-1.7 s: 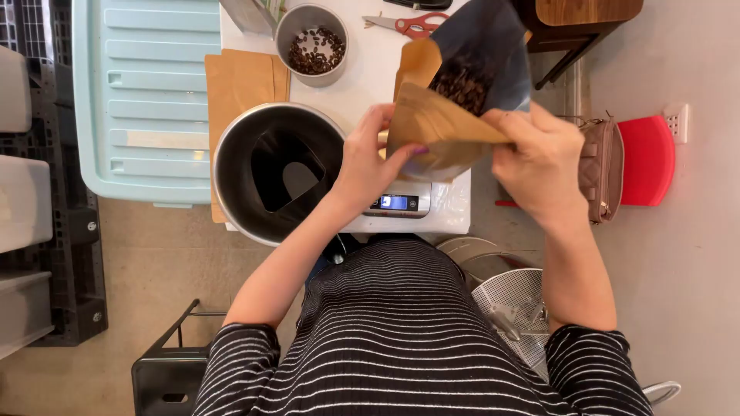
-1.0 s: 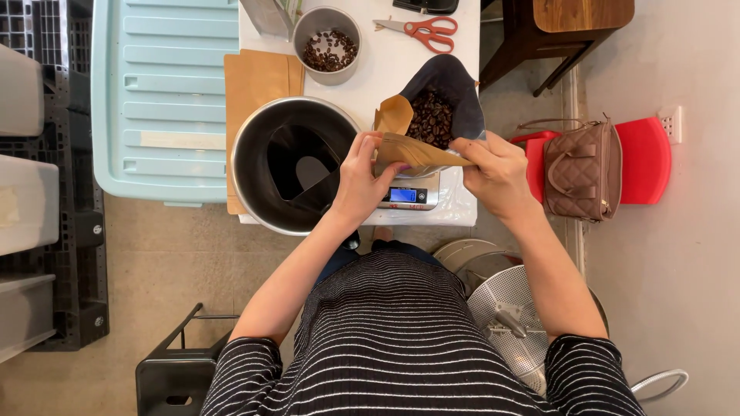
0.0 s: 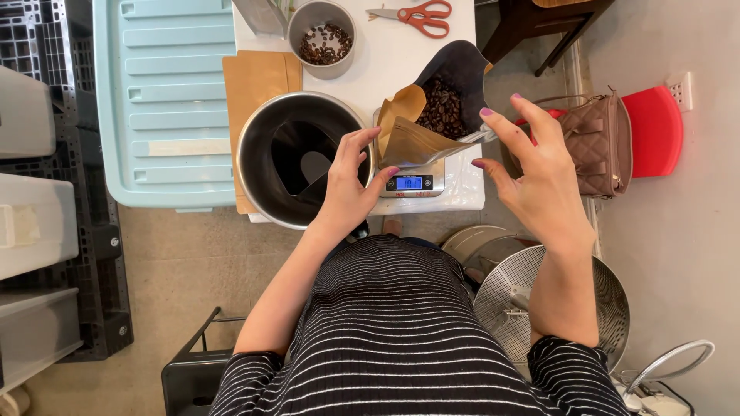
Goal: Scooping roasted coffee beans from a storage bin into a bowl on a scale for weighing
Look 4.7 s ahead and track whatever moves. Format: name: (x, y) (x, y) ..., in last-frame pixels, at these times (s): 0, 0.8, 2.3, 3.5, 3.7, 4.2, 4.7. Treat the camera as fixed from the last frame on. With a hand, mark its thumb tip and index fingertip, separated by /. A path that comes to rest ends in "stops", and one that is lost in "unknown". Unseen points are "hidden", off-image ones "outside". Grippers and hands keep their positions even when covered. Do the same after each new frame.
kraft paper coffee pouch: (434, 113) (435, 98) (435, 102) (437, 105) (437, 105) (435, 109) (422, 114)
left hand: (395, 167)/(378, 131) (395, 130)/(391, 137) (397, 136)/(397, 143) (413, 156)/(386, 108) (413, 156)/(393, 118) (413, 159)/(394, 128) (413, 160)/(393, 128)
right hand: (478, 158)/(485, 115) (478, 131)/(468, 131) (479, 133)/(469, 133) (466, 155)/(484, 99) (461, 156)/(478, 102) (484, 118)/(495, 112) (470, 105)/(464, 89)

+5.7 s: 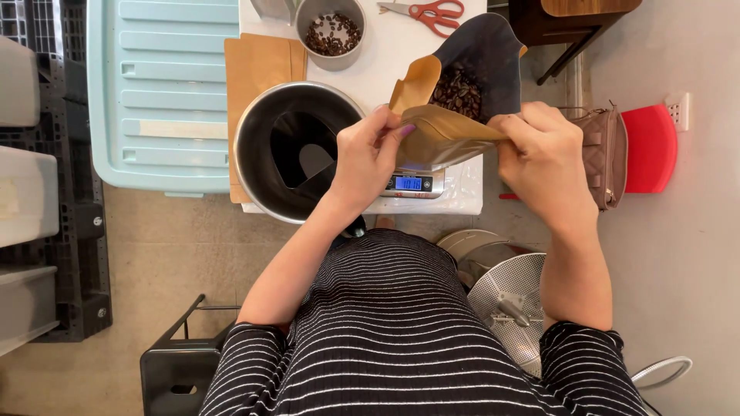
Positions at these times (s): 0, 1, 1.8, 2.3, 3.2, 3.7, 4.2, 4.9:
kraft paper coffee pouch: (457, 98) (452, 102) (432, 110) stops
black plastic scoop: (310, 162) (310, 162) (310, 162) (310, 162) (309, 159) (314, 162) (326, 176) (314, 163)
left hand: (409, 125)/(399, 138) (401, 133)/(399, 146) (405, 149)/(403, 130) (329, 168)/(328, 154) (332, 183)/(322, 173) (319, 208)/(319, 199) (325, 229)/(322, 220) (311, 227)/(308, 219)
right hand: (508, 129)/(496, 136) (500, 128)/(493, 136) (485, 159)/(495, 121) (480, 107)/(482, 102) (415, 124)/(436, 117) (450, 89)/(454, 115) (301, 130)/(319, 151) (290, 179)/(289, 168)

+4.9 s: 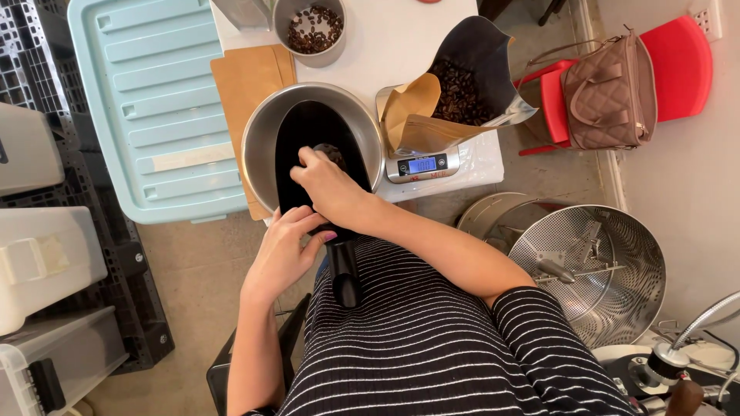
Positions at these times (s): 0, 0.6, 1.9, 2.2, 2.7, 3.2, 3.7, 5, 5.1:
kraft paper coffee pouch: (457, 95) (457, 95) (484, 85) (464, 83) (448, 86) (454, 89) (454, 89) outside outside
black plastic scoop: (324, 171) (315, 163) (320, 165) (321, 163) (320, 161) (320, 151) stops
left hand: (334, 235)/(330, 227) (325, 202)/(323, 198) (334, 190)/(328, 186) (338, 187)/(328, 178) (343, 178)/(331, 163) (372, 167)/(375, 150) (406, 150)/(399, 121) outside outside
right hand: (303, 190)/(300, 179) (465, 156)/(506, 104) (566, 114)/(525, 89) (519, 105)/(504, 109) (495, 109)/(485, 118) (505, 142)/(520, 88) (515, 137)/(529, 81) outside outside

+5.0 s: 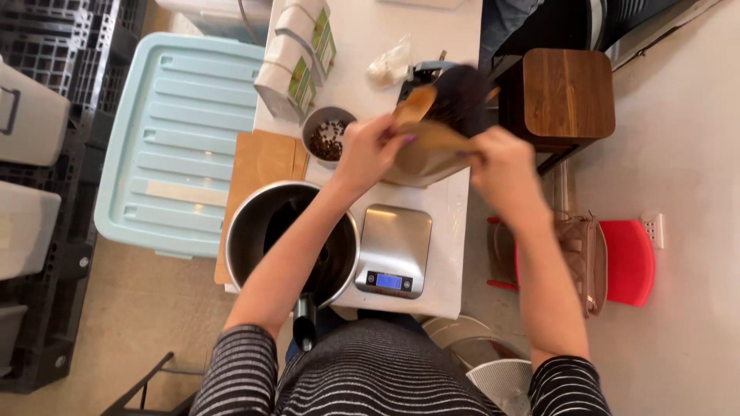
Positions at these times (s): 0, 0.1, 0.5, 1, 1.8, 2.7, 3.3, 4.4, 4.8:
kraft paper coffee pouch: (437, 129) (418, 131) (415, 134) (411, 144) (409, 147) (414, 157) (411, 154) (414, 145) (430, 110)
black and grey hole punch: (422, 76) (422, 76) (422, 76) (422, 76) (422, 76) (422, 76) (422, 76) (422, 76) (431, 59)
left hand: (410, 137)/(394, 139) (395, 144)/(379, 144) (388, 152)/(377, 153) (400, 147)/(405, 109) (386, 121)/(386, 115) (408, 156)/(392, 150) (407, 145)/(400, 143) (395, 135)/(398, 133) (410, 89)/(408, 86)
right hand: (474, 153)/(467, 153) (453, 153)/(446, 151) (436, 161)/(446, 153) (428, 153)/(453, 91) (445, 126)/(450, 127) (432, 160)/(429, 158) (432, 144)/(437, 144) (457, 81)/(461, 89) (456, 69)/(461, 73)

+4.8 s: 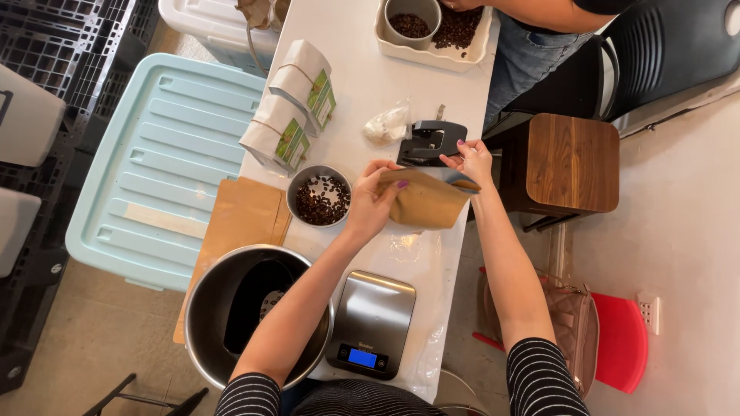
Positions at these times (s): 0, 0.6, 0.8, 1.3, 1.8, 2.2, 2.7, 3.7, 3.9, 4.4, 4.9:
kraft paper coffee pouch: (425, 199) (432, 131) (436, 135) (402, 200) stops
large stainless steel bowl: (259, 318) (259, 318) (259, 318) (259, 318) (276, 313) (275, 300) (320, 295) (398, 323) (394, 321) stops
black plastic scoop: (261, 310) (261, 310) (261, 310) (261, 310) (283, 316) (307, 297) (342, 280) (417, 326) (421, 323) (314, 325) (261, 305)
handful of roasted coffee beans: (272, 304) (272, 304) (272, 304) (272, 304) (288, 313) (300, 296) (351, 277) (410, 307) (383, 306) stops
left hand: (404, 181)/(403, 177) (421, 110)/(418, 101) (421, 116)/(411, 97) (255, 282)/(255, 265) (252, 367)/(238, 350) (236, 372)/(224, 347) (247, 340)/(251, 304) (333, 347)/(335, 307) (329, 348)/(331, 308) outside/(284, 376) outside/(270, 400)
right hand: (461, 140)/(466, 145) (479, 106)/(477, 108) (486, 129)/(481, 135) (384, 334)/(383, 324) outside/(296, 362) (292, 378)/(327, 340) (358, 398)/(371, 338) outside/(437, 383) outside/(428, 395) outside outside

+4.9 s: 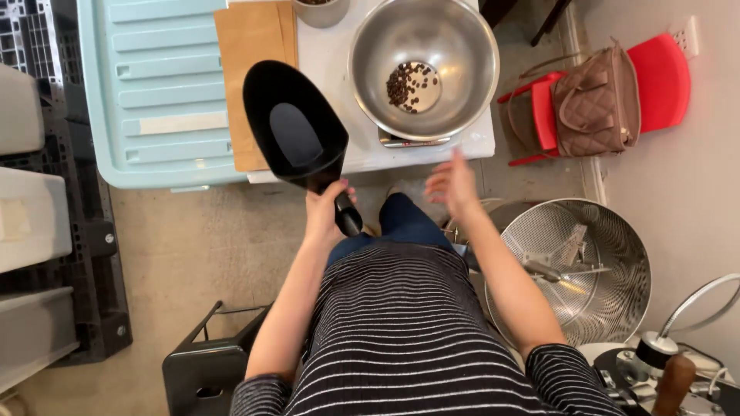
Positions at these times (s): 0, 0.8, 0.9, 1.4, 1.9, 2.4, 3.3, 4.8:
large stainless steel bowl: (423, 67) (494, 56) (481, 60) (433, 72) (428, 40) (375, 39) (426, 75) (422, 69)
black plastic scoop: (297, 131) (304, 101) (305, 100) (305, 100) (328, 108) (358, 117) (305, 136) (307, 126)
handful of roasted coffee beans: (408, 86) (465, 80) (457, 85) (416, 94) (419, 52) (378, 91) (316, 149) (318, 135)
left hand: (349, 181)/(338, 177) (324, 147)/(314, 154) (332, 144)/(313, 152) (321, 149)/(300, 151) (333, 169)/(316, 158) (352, 175)/(335, 156) (308, 201)/(295, 190) (315, 195)/(299, 186)
right hand: (460, 147)/(435, 167) (529, 117)/(545, 95) (516, 117)/(529, 94) (472, 120)/(485, 99) (482, 96)/(509, 45) (468, 92)/(448, 51) (467, 123)/(485, 98) (438, 158)/(437, 140)

